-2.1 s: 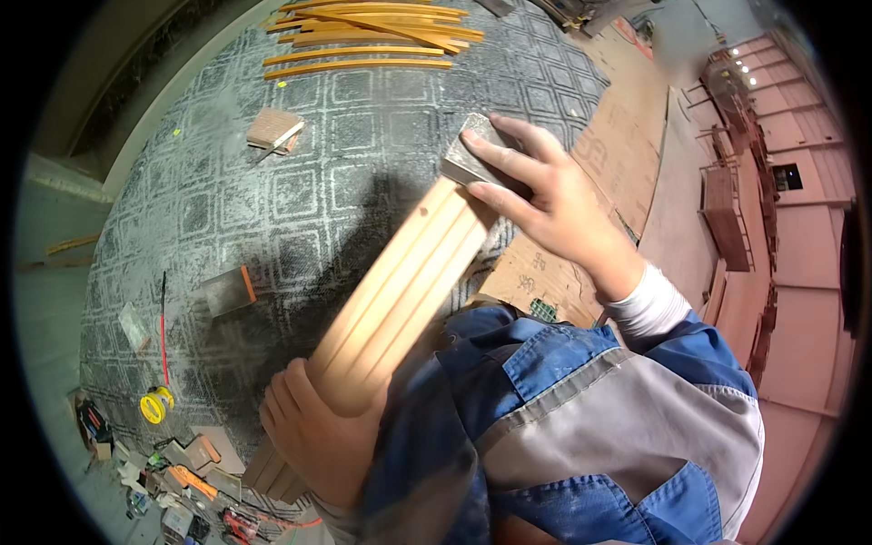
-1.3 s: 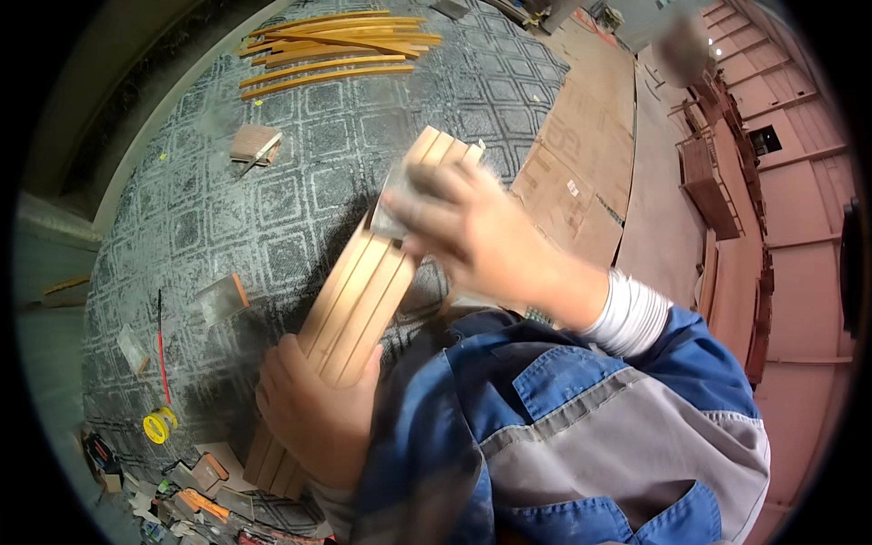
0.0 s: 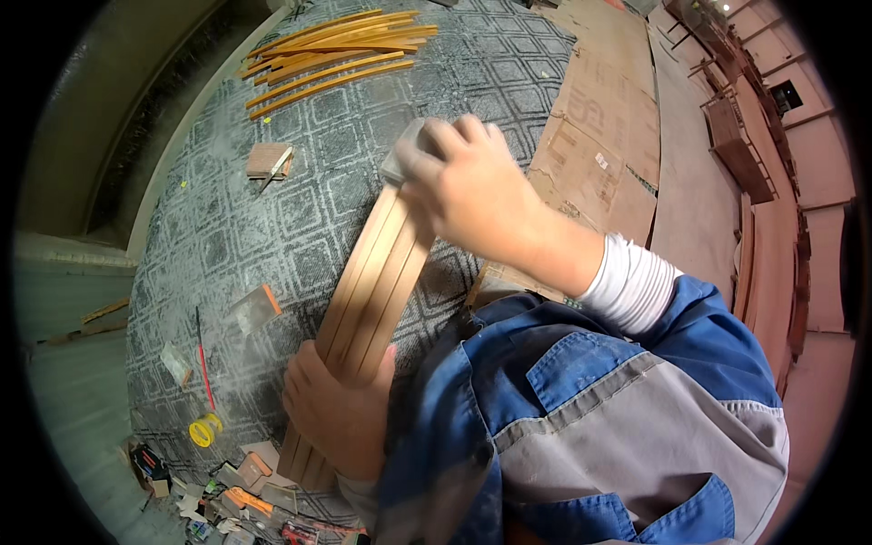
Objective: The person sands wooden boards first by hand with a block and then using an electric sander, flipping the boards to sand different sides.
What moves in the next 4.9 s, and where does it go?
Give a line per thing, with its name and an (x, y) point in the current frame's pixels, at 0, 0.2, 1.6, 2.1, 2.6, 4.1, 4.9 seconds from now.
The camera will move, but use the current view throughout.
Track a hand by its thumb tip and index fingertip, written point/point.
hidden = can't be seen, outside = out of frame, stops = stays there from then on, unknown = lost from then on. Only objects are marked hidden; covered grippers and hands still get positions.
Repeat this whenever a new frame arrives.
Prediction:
grey sanding block: (410, 153) (384, 252) (412, 173) (436, 132) (416, 81) (232, 240) (232, 240)
light wooden board: hidden hidden hidden hidden hidden (437, 257) (353, 287)
left hand: (384, 351)/(309, 345) (393, 342)/(324, 326) (392, 350)/(321, 343) (391, 354)/(315, 344) (391, 352)/(318, 345) (322, 366)/(337, 377) (269, 372)/(263, 364)
right hand: (416, 198)/(401, 164) (418, 288)/(384, 252) (422, 214)/(405, 180) (447, 175)/(428, 134) (413, 90)/(416, 64) (556, 180)/(535, 194) (468, 231)/(467, 220)

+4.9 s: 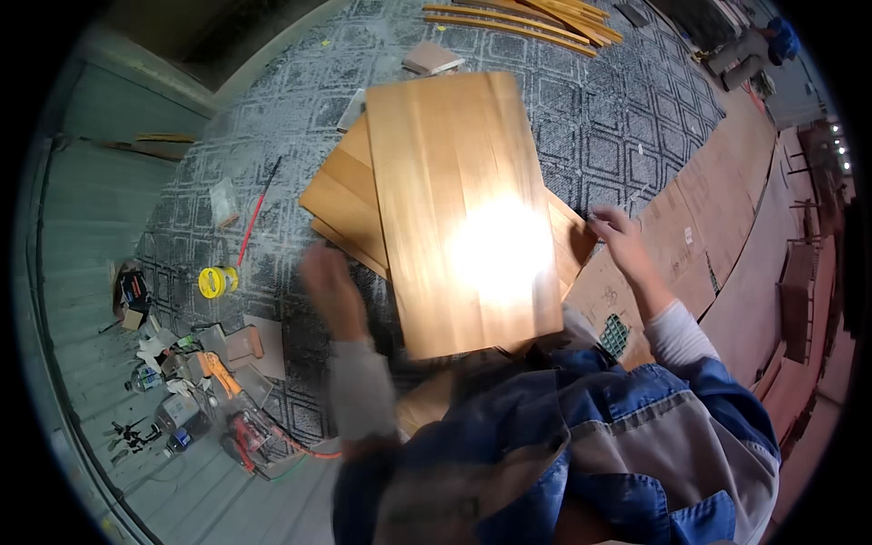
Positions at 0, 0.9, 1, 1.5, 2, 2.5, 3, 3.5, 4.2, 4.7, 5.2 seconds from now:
light wooden board: (461, 211) (599, 165) (598, 148) (643, 156) (662, 120) (671, 74) stops
striped wooden board: hidden (521, 101) (529, 102) (581, 130) (599, 133) (593, 104) (593, 104) (593, 104) (574, 126) (587, 106) (587, 106)
wooden board with dark grain streak: (347, 198) (347, 198) (347, 198) (347, 198) (347, 198) (347, 198) (347, 198) (347, 198) (431, 225) (439, 246) (445, 234)
bunch of thin wooden strips: (529, 19) (529, 19) (529, 19) (529, 19) (529, 19) (531, 11) (489, 1) outside stops
left hand: (328, 251)/(323, 242) (580, 191)/(541, 167) (589, 180)/(551, 153) (637, 192)/(621, 163) (554, 145)/(506, 149) (553, 139)/(521, 142) (554, 147)/(524, 145) (546, 117)/(513, 119) (471, 181)/(435, 188) (376, 296)/(388, 286) (323, 370)/(330, 358)
right hand: (590, 218)/(588, 209) (635, 140)/(629, 161) (637, 144)/(636, 160) (694, 140)/(683, 150) (701, 104)/(701, 122) (567, 57)/(560, 34) (545, 4)/outside (655, 110)/(656, 79) (616, 115)/(608, 99) (487, 203)/(487, 204) (510, 204)/(512, 213)

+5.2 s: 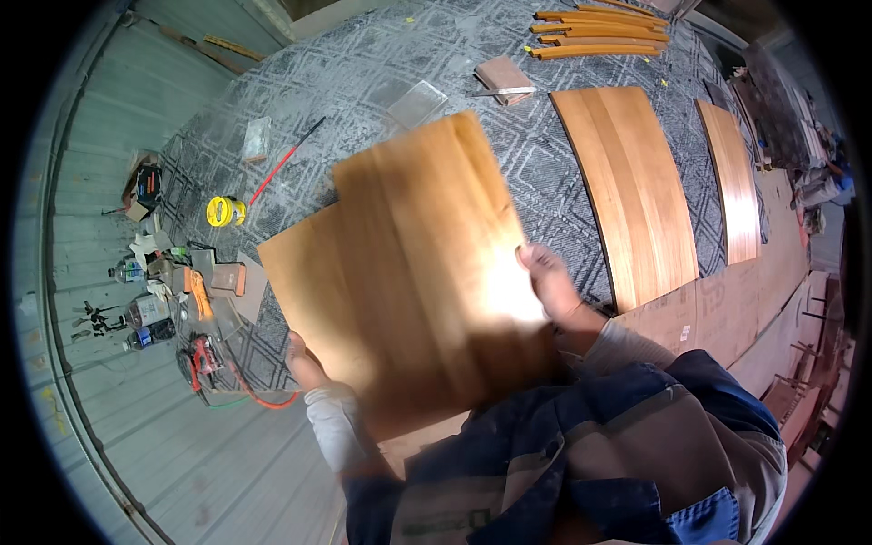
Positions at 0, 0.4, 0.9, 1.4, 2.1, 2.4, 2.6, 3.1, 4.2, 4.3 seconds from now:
grey sanding block: (416, 104) (416, 104) (416, 104) (415, 103) (379, 80) stops
grey sanding block with orange edge: hidden (378, 171) (363, 153) (307, 99) stops
wooden board with dark grain streak: (450, 252) (543, 237) (512, 255) (514, 210) stops
plain pale wooden board: (341, 320) (361, 305) (358, 301) (358, 301) (358, 301) (358, 301) (358, 301) (349, 309) (354, 270) (356, 268)
pinkish-brown sanding block: (504, 79) (504, 79) (504, 79) (504, 79) (500, 86) (429, 50) (422, 50) stops
thin metal blade: (504, 91) (504, 91) (504, 91) (504, 91) (505, 94) (441, 62) (450, 64) stops
left hand: (291, 331)/(302, 322) (299, 283)/(279, 295) (369, 176)/(368, 130) (426, 136)/(401, 98) (481, 84)/(521, 71) (416, 69)/(430, 34) (429, 122)/(417, 87) (361, 374)/(334, 393) (370, 361)/(377, 364) (333, 373)/(331, 370)
right hand: (520, 251)/(518, 261) (620, 235)/(617, 242) (582, 247)/(587, 254) (590, 206)/(612, 178) (617, 200)/(634, 171) unknown

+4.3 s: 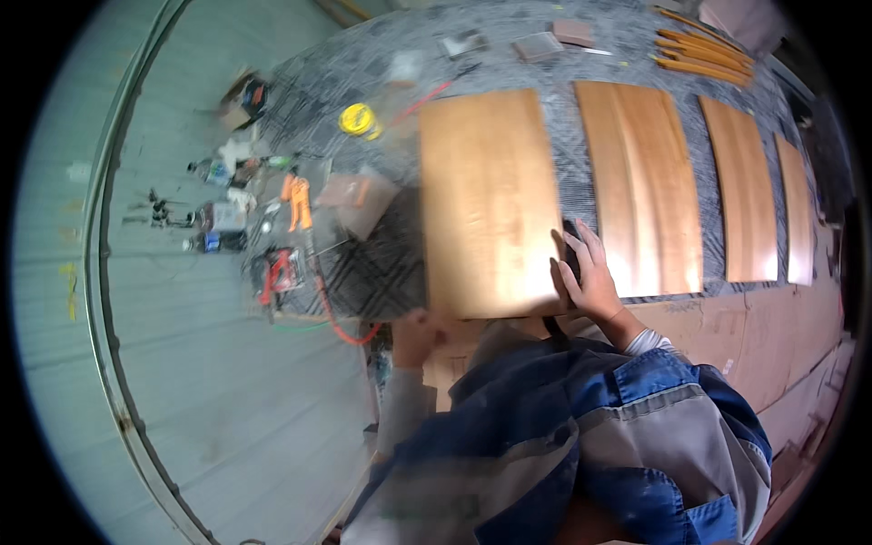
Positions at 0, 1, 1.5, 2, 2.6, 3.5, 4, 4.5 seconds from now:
thin red and black stick: (429, 95) (429, 95) (429, 95) (429, 95) (429, 95) (429, 95) (444, 99) (344, 108)
orange air blow gun: (297, 200) (297, 200) (256, 239) (260, 250) stops
red and black power sander: (277, 277) (277, 277) (277, 277) (316, 301) (563, 261) (443, 188) (445, 128) (418, 97)
left hand: (431, 311)/(428, 310) (303, 286)/(302, 292) (264, 274)/(266, 286) (341, 326)/(349, 323) (519, 307)/(505, 260) (400, 161)/(407, 147) (405, 121)/(406, 123) (319, 144)/(310, 139)
right hand: (565, 264)/(568, 234) (511, 279)/(502, 249) (502, 277)/(495, 249) (400, 313)/(407, 254) (557, 295)/(581, 219) (430, 209)/(459, 157) (429, 144)/(460, 101) (410, 115)/(429, 78)

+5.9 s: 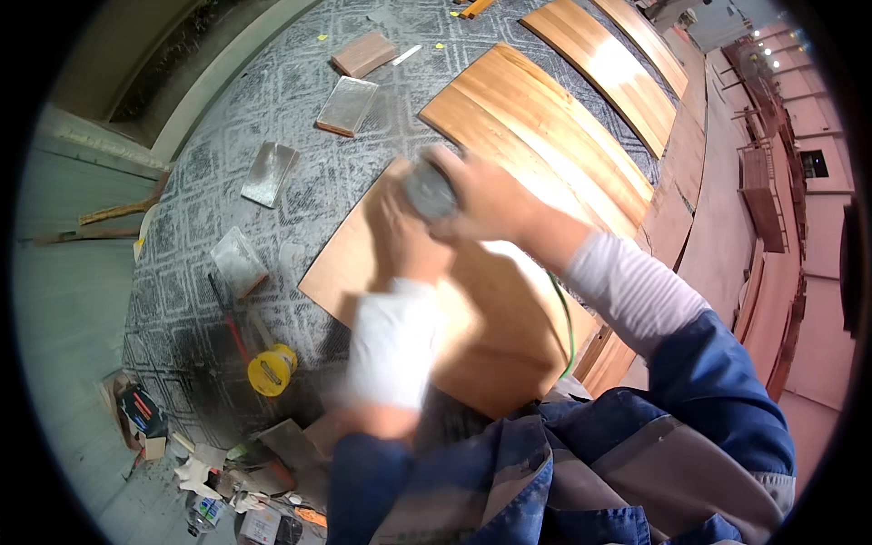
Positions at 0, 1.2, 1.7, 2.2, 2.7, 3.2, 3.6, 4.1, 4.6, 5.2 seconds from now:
red and black power sander: (428, 192) (451, 318) (319, 296) (374, 331) (421, 284) (573, 327) (583, 347) (523, 400) (550, 410) (548, 414)
left hand: (453, 221)/(405, 173) (480, 313)/(427, 283) (371, 289)/(313, 265) (425, 339)/(355, 319) (473, 289)/(420, 266) (576, 328)/(548, 298) (581, 345)/(564, 322) (526, 387)/(491, 373) (561, 399)/(535, 388) (436, 379)/(411, 364)
right hand: (436, 225)/(427, 159) (464, 349)/(449, 287) (347, 332)/(323, 278) (412, 376)/(379, 333) (450, 316)/(428, 262) (583, 353)/(578, 302) (593, 376)/(586, 321) (538, 420)/(520, 390) (565, 433)/(546, 399) (561, 436)/(541, 400)

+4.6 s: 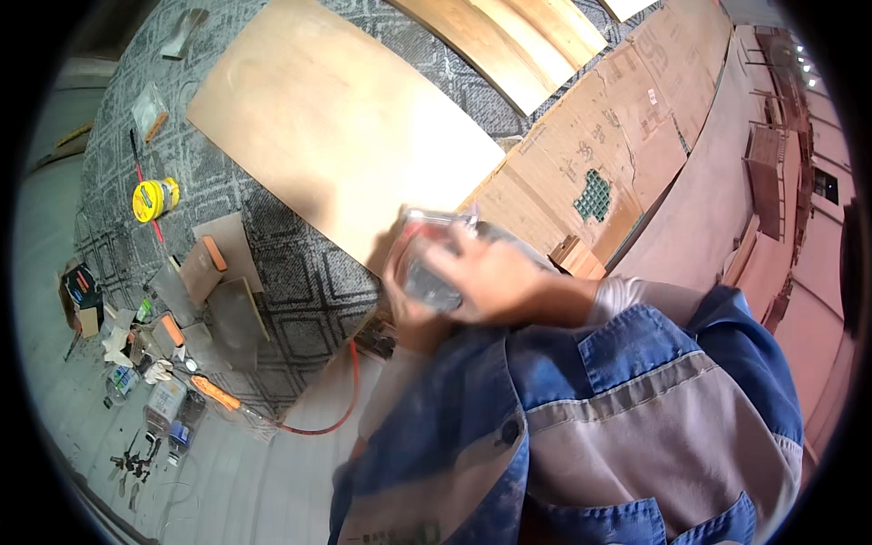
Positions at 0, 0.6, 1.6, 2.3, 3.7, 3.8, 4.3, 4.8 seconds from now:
red and black power sander: (431, 266) (422, 268) (555, 64) outside outside outside outside (583, 16)
left hand: (454, 260)/(412, 232) (306, 211)/(283, 192) (299, 218)/(275, 199) (339, 162)/(298, 140) outside outside outside (586, 44)/outside
right hand: (450, 306)/(418, 244) (444, 308)/(408, 241) (562, 87)/(564, 23) outside outside outside outside (585, 28)/outside

